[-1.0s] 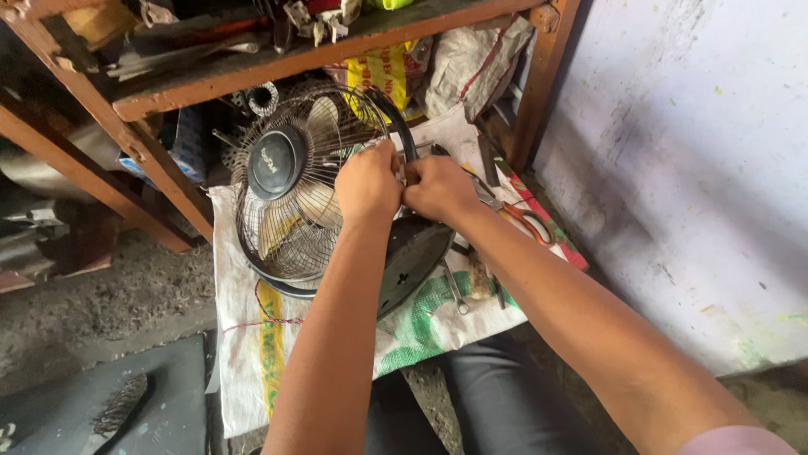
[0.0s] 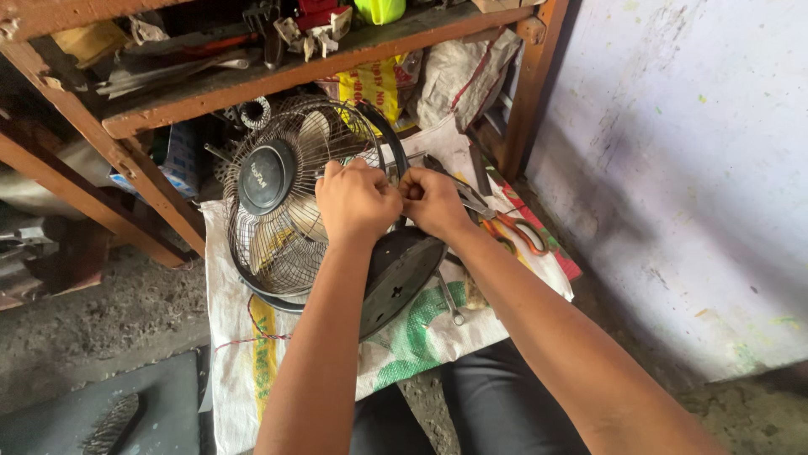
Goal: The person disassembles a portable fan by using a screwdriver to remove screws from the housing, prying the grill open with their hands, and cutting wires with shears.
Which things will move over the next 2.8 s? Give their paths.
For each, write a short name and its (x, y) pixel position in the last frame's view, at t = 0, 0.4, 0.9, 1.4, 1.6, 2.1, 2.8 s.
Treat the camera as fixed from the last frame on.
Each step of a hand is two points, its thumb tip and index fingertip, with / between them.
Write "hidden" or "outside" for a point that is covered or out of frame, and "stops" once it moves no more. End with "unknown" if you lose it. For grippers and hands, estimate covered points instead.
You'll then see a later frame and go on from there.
right hand: (395, 205)/(406, 197) (395, 211)/(398, 194) (399, 216)/(418, 202) stops

